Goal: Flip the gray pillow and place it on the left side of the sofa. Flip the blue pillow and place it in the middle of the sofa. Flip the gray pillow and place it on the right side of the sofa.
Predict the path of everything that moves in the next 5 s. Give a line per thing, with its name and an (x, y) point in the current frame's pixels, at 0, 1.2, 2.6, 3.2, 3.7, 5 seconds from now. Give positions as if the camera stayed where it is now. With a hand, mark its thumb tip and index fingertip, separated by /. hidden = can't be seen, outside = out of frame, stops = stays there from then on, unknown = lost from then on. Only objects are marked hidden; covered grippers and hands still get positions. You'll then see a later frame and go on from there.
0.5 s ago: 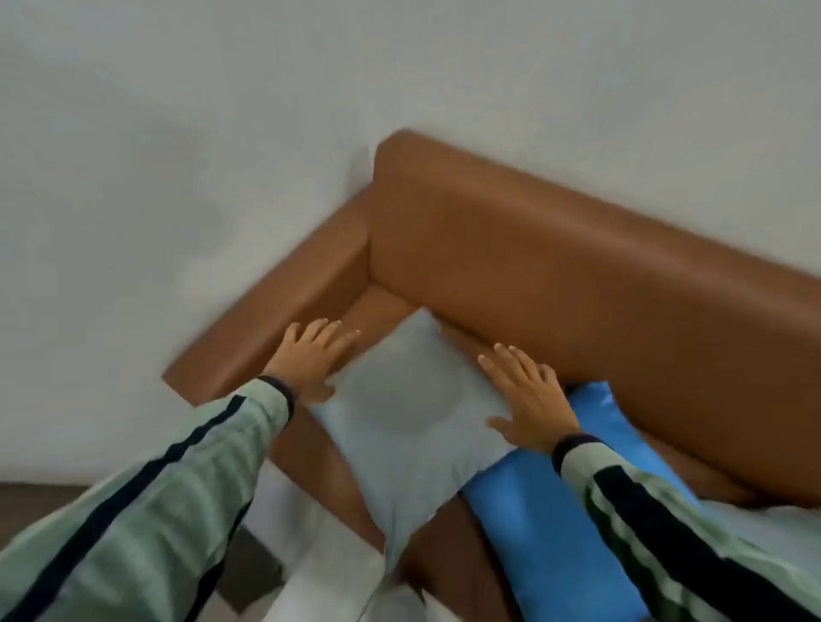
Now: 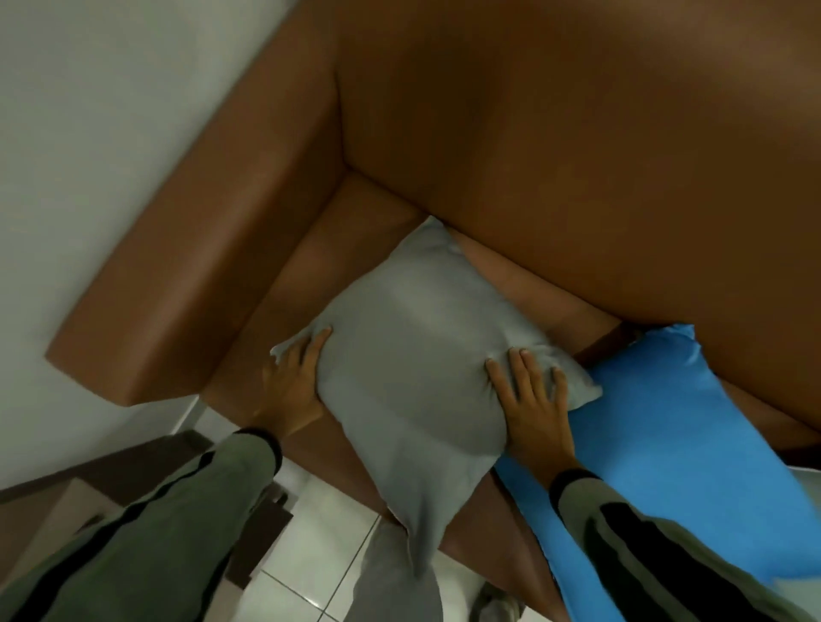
gray pillow with cream floral side: (417, 372) (473, 181) (462, 185) stops
blue pillow with fan-patterned side: (680, 481) (680, 481) outside outside outside outside
left hand: (345, 400)/(324, 330) (374, 187)/(347, 120) (642, 458)/(628, 367) (660, 345)/(609, 257) (666, 407)/(674, 355) outside
right hand: (501, 422)/(498, 364) (590, 150)/(591, 170) outside outside outside outside

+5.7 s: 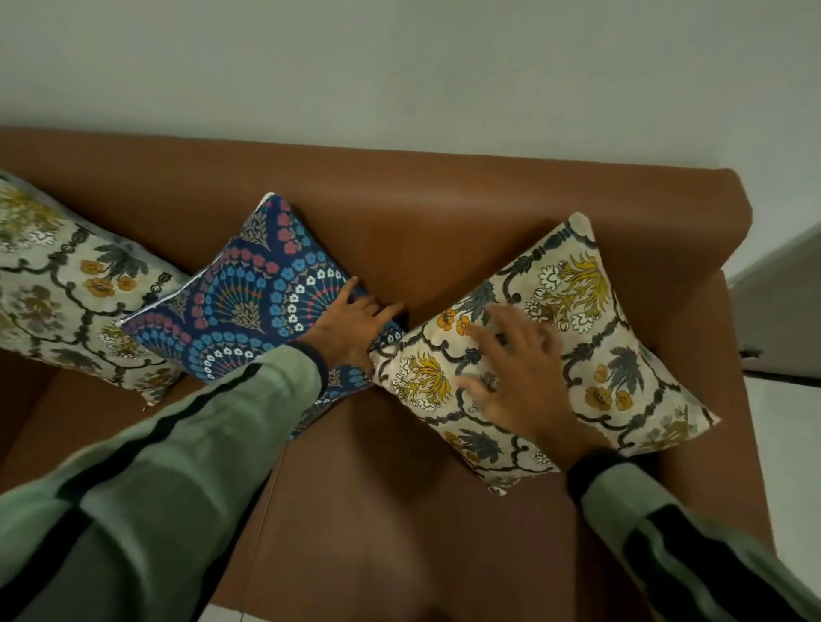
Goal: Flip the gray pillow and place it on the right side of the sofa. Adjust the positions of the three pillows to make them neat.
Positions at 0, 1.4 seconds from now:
blue pillow with fan-patterned side: (260, 308) (226, 340)
gray pillow with cream floral side: (545, 359) (505, 370)
left hand: (374, 363)/(396, 300) (322, 373)/(337, 372)

